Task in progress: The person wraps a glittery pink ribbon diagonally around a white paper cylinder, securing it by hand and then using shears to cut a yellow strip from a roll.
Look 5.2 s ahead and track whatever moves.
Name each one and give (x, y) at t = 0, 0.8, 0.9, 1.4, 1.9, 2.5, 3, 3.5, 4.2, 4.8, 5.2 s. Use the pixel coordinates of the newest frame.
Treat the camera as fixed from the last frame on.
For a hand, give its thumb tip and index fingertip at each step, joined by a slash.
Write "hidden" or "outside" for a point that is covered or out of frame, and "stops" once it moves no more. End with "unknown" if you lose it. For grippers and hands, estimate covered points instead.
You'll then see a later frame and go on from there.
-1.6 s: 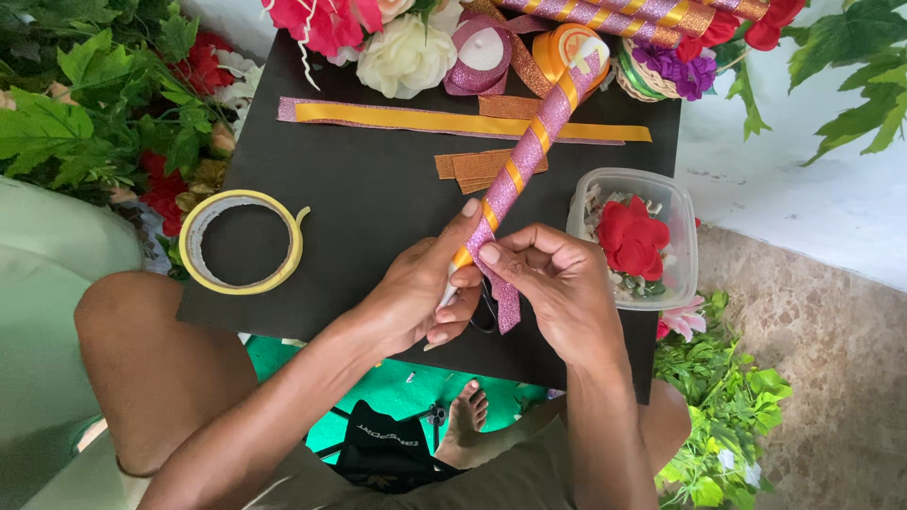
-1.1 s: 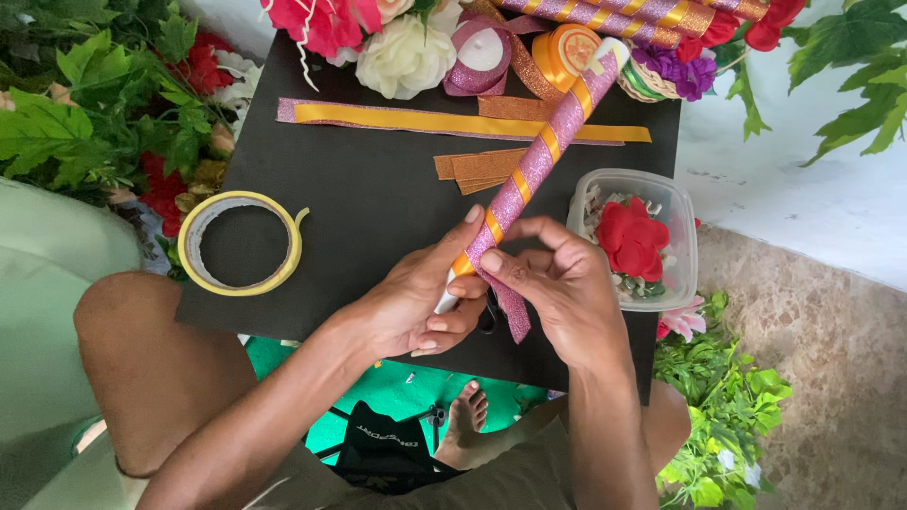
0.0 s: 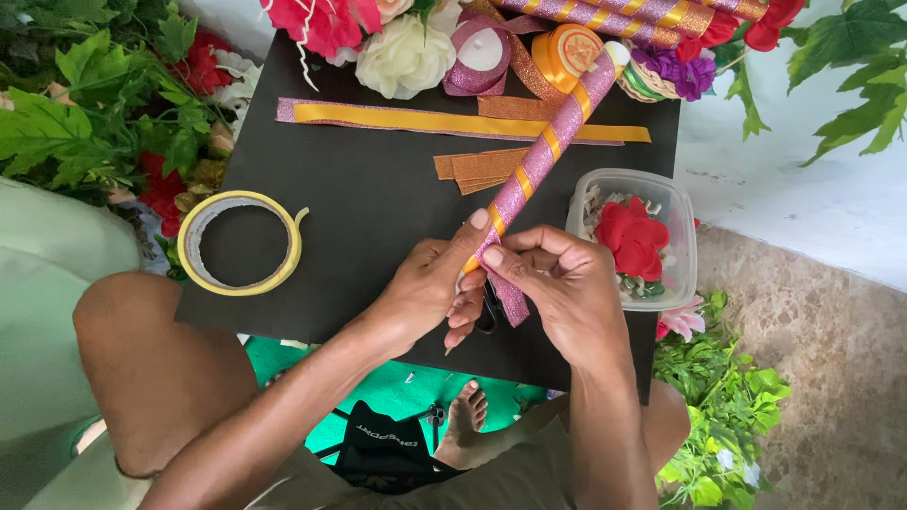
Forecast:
paper cylinder wrapped in pink glitter and yellow ribbon: (530, 173) (537, 177) (539, 174) (550, 183) (498, 199) (426, 131) (394, 128) (407, 157) (381, 188) stops
left hand: (484, 213)/(468, 290) (480, 206)/(460, 287) (478, 206)/(462, 284) (502, 254)/(504, 240) (489, 295)/(476, 293) (458, 204)/(471, 219) (468, 212)/(468, 226) (481, 225)/(486, 215) (467, 202)/(471, 209) (466, 211)/(462, 216) (466, 219)/(455, 213)
right hand: (481, 255)/(482, 252) (488, 258)/(497, 267) (485, 256)/(484, 249) (489, 278)/(491, 273) (476, 309)/(479, 308) (592, 208)/(494, 220) (494, 233)/(484, 232) (499, 233)/(506, 212) (482, 231)/(480, 215) (472, 236)/(473, 225) (481, 236)/(476, 230)

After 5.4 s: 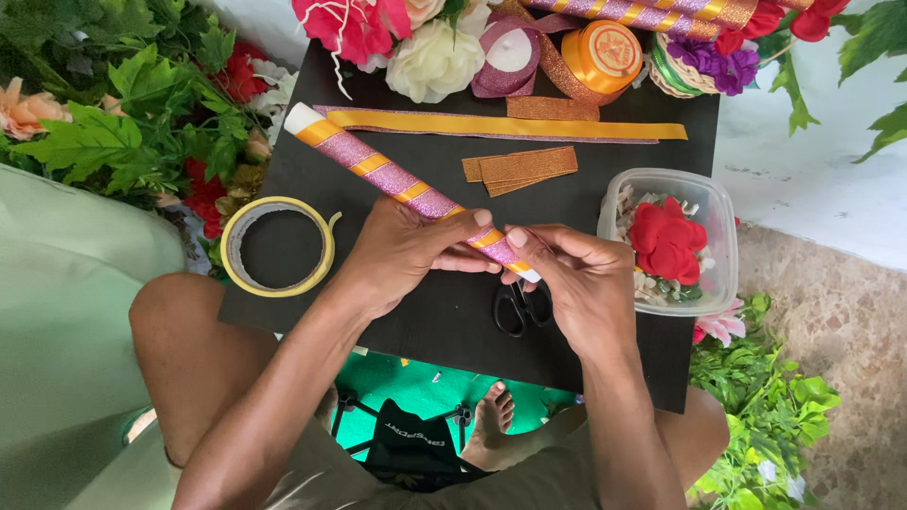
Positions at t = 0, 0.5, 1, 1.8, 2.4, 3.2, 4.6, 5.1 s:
paper cylinder wrapped in pink glitter and yellow ribbon: (412, 194) (417, 200) (404, 196) (401, 201) (399, 204) (396, 206) stops
left hand: (498, 225)/(484, 216) (511, 245)/(502, 232) (500, 241)/(494, 227) (496, 222)/(484, 219) (494, 237)/(490, 221) (494, 239)/(490, 228) (496, 244)/(496, 217) (494, 240)/(498, 214)
right hand: (510, 240)/(504, 234) (510, 241)/(509, 240) (516, 242)/(515, 239) (513, 239)/(517, 232) (509, 238)/(510, 235) (508, 245)/(516, 233) (515, 231)/(517, 223) (518, 230)/(518, 222)

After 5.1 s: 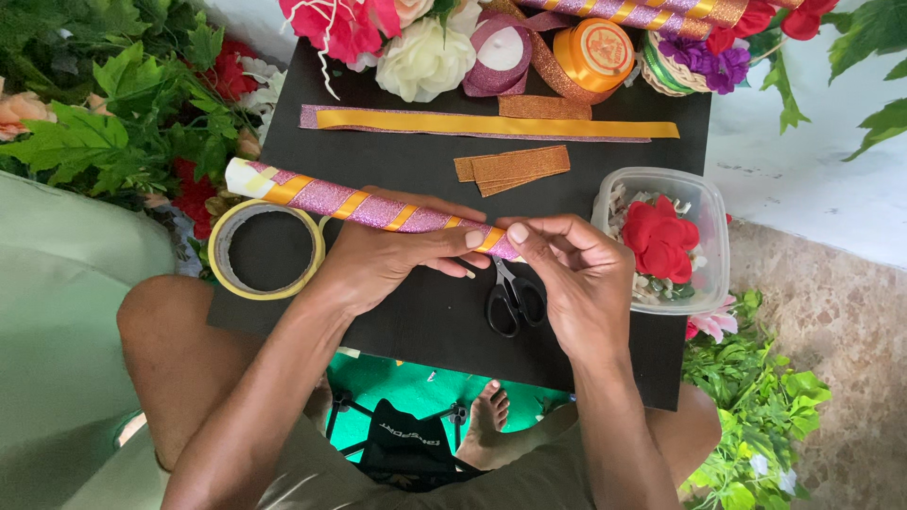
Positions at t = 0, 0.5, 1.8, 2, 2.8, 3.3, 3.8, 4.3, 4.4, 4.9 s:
paper cylinder wrapped in pink glitter and yellow ribbon: (380, 211) (370, 225) (375, 316) (365, 313) (320, 269) (325, 268) (321, 272) (328, 280) (333, 283) (335, 277)
small piece of pale tape: hidden hidden hidden hidden (359, 348) (359, 348) (357, 348) (468, 315) (474, 304) (475, 286)
left hand: (485, 242)/(489, 216) (475, 267)/(482, 223) (486, 349)/(492, 324) (476, 352)/(484, 333) (415, 279)/(375, 293) (417, 279)/(405, 287) (417, 284)/(391, 297) (428, 298)/(411, 310) (431, 300)/(411, 314) (436, 304)/(441, 278)
right hand: (509, 231)/(509, 223) (508, 240)/(510, 222) (504, 338)/(499, 302) (498, 336)/(492, 300) (374, 378)/(375, 367) (364, 356)/(369, 365) (367, 356)/(364, 368) (480, 318)/(491, 322) (485, 305)/(496, 310) (469, 298)/(484, 297)

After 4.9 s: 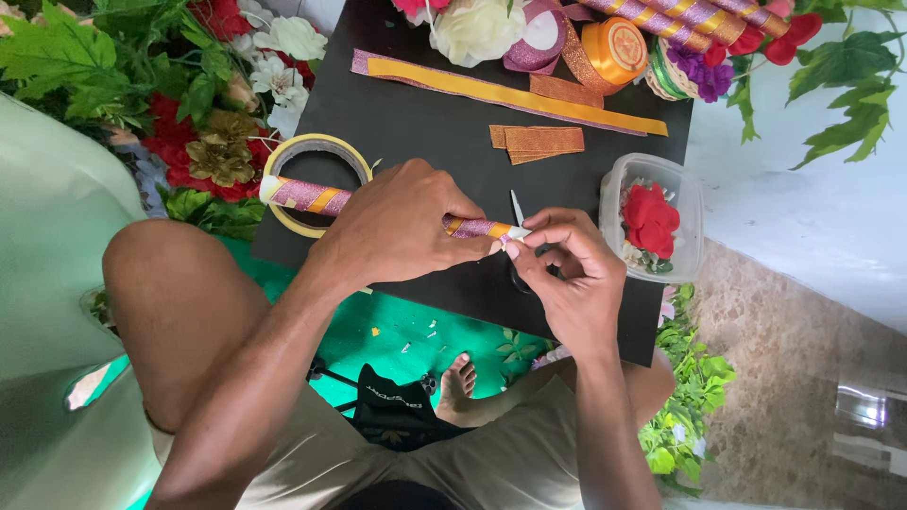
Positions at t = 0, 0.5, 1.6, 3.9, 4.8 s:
paper cylinder wrapped in pink glitter and yellow ribbon: (395, 213) (403, 213) (416, 238) (571, 202) (571, 202)
black-handled scissors: (522, 241) (522, 241) (522, 241) (534, 247) (535, 283)
roll of yellow tape: (317, 184) (317, 184) (317, 184) (317, 184) (346, 346)
left hand: (493, 244)/(488, 225) (497, 247)/(490, 234) (520, 270)/(452, 288) outside (389, 400)/(355, 282)
right hand: (510, 245)/(524, 246) (516, 244)/(532, 242) (521, 279)/(522, 254) (533, 272)/(560, 260) (534, 308)/(519, 297)

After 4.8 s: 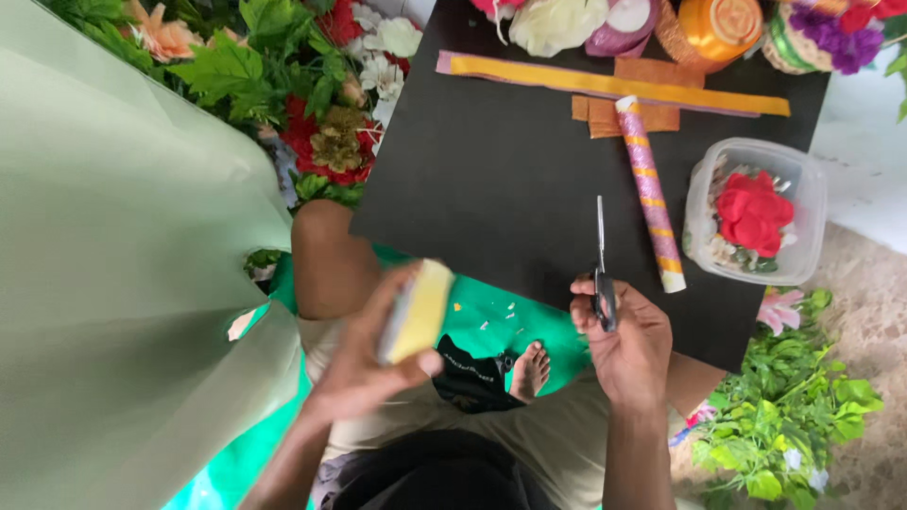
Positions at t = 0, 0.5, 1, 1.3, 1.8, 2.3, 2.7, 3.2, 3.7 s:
black-handled scissors: (602, 272) (539, 261) (483, 250) (475, 254) (466, 250) (486, 254) (474, 250) (475, 246) (524, 294)
roll of yellow tape: (415, 313) (448, 328) (445, 318) (447, 318) (446, 319) (446, 322) (441, 335) (430, 352) (433, 352)
left hand: (446, 362)/(425, 259) (465, 346)/(457, 290) (465, 333)/(457, 282) (467, 335)/(461, 284) (467, 333)/(462, 283) (467, 333)/(459, 287) (459, 336)/(453, 301) (448, 335)/(437, 309) (461, 339)/(474, 319)
right hand: (599, 297)/(585, 284) (501, 280)/(514, 275) (471, 270)/(486, 261) (472, 266)/(486, 265) (471, 268)/(481, 261) (485, 276)/(503, 269) (471, 272)/(494, 262) (469, 271)/(495, 264) (509, 326)/(541, 329)

